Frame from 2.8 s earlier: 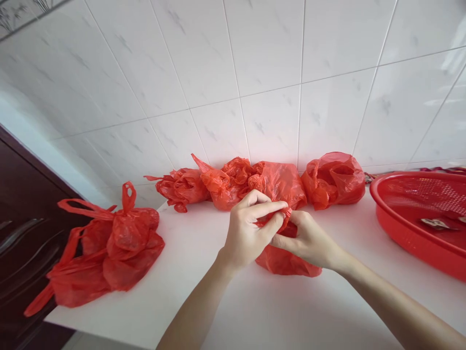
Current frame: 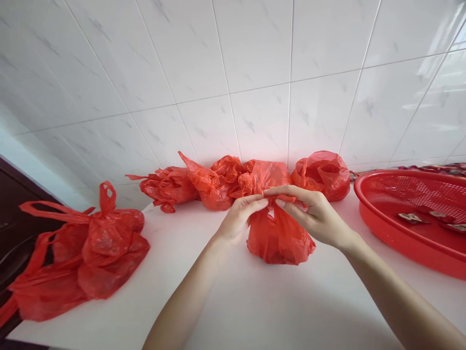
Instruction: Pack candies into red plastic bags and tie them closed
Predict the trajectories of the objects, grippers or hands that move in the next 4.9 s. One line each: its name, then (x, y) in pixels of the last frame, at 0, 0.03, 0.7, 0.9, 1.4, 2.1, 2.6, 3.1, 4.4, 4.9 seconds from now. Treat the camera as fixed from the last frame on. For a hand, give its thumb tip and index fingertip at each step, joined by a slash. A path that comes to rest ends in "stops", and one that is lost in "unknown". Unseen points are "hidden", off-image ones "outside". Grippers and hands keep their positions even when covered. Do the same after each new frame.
filled red plastic bag: (280, 233) (280, 234) (266, 233) (266, 233) (275, 238) (287, 255) (297, 261) (288, 267) (144, 222) (157, 222)
left hand: (272, 201)/(275, 207) (271, 198)/(274, 207) (251, 190)/(245, 195) (248, 191)/(242, 196) (268, 200)/(270, 195) (301, 233)/(285, 228) (296, 230)/(297, 235) (293, 231)/(287, 235) (177, 211)/(161, 217) (268, 197)/(268, 199)
right hand: (279, 200)/(265, 195) (280, 200)/(266, 195) (296, 253)/(308, 268) (303, 261)/(310, 272) (277, 205)/(281, 204) (288, 199)/(297, 199) (298, 187)/(307, 186) (302, 189)/(306, 185) (300, 247)/(303, 251) (302, 258)/(303, 262)

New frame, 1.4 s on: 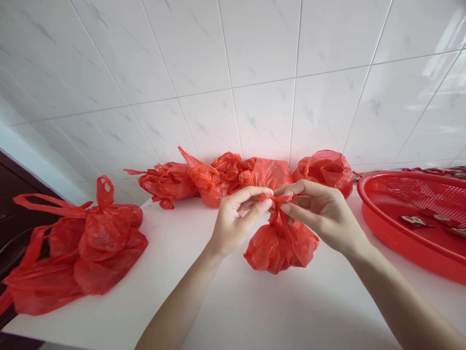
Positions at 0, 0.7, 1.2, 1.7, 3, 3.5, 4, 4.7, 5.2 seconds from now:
filled red plastic bag: (281, 241) (291, 258) (303, 264) (294, 270) (142, 218) (154, 218) stops
thin red plastic bag: (308, 188) (308, 188) (308, 188) (308, 188) (308, 188) (308, 188) (309, 189) (317, 194) (302, 203)
left hand: (271, 199)/(273, 194) (303, 234)/(287, 228) (299, 231)/(299, 235) (296, 231)/(289, 235) (176, 208)/(160, 213) (270, 196)/(269, 197) (316, 189)/(312, 184) (300, 185)/(304, 178) (263, 174)/(261, 170)
right hand: (281, 204)/(285, 204) (293, 199)/(302, 199) (304, 186)/(312, 185) (308, 189)/(311, 184) (301, 248)/(304, 252) (303, 259)/(303, 263) (314, 236)/(307, 224) (329, 212)/(322, 203) (330, 221)/(331, 219)

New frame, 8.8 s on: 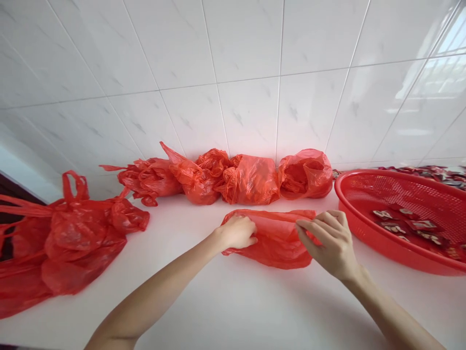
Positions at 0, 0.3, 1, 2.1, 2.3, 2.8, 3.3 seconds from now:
left hand: (253, 240)/(246, 247) (256, 246)/(249, 256) (261, 244)/(256, 255) (250, 242)/(258, 245) (246, 245)/(254, 249) (242, 243)/(246, 253) (240, 244)/(248, 243)
right hand: (299, 225)/(294, 232) (286, 241)/(287, 249) (296, 235)/(290, 242) (290, 244)/(287, 241) (289, 244)/(286, 235) (289, 255)/(284, 233) (286, 257)/(285, 244)

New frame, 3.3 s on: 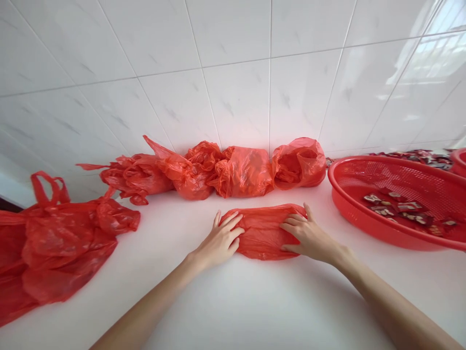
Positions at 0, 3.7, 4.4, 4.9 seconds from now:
handful of red wrapped candies: (409, 208) hidden (265, 224) (263, 231)
left hand: (236, 237)/(244, 235) (244, 247)/(246, 244) (250, 255)/(252, 234) (248, 238)/(253, 234)

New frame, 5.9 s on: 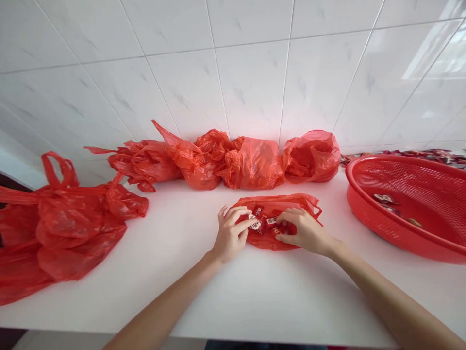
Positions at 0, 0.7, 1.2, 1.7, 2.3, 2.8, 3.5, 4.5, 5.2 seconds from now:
small red and gold wrapped candy: hidden (277, 219) (284, 223) (281, 221) (278, 221) (267, 229) stops
left hand: (243, 223)/(258, 223) (242, 233)/(256, 220) (247, 232)/(256, 217) (248, 232)/(256, 219) (258, 231)/(263, 219) (270, 235)/(274, 228) (261, 235)/(264, 226) (266, 231)/(268, 233) (268, 230)/(268, 235)
right hand: (279, 232)/(277, 228) (285, 222)/(273, 215) (294, 225)/(279, 211) (290, 231)/(286, 230) (284, 228)/(279, 218) (271, 234)/(271, 227) (269, 231)/(265, 223) (272, 228)/(272, 229) (277, 223)/(278, 233)

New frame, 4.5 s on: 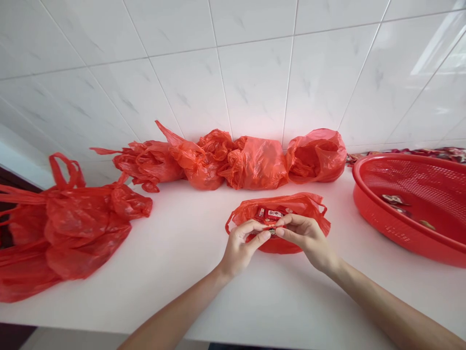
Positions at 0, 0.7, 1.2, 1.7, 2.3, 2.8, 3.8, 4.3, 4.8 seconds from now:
red candy packet with round white label: (259, 229) (259, 229) (259, 229) (259, 229) (259, 229) (259, 229) (268, 235) stops
left hand: (270, 232)/(272, 234) (272, 231)/(272, 236) (271, 232)/(272, 232) (255, 224)/(259, 222) (246, 228)/(250, 216) (241, 232)/(252, 219) (268, 242)/(269, 224) stops
right hand: (277, 229)/(276, 230) (281, 224)/(283, 235) (281, 225)/(282, 235) (284, 218)/(280, 211) (297, 214)/(294, 198) (293, 218)/(288, 212) (276, 230)/(278, 239) (279, 232)/(282, 243) (275, 251)/(268, 221)

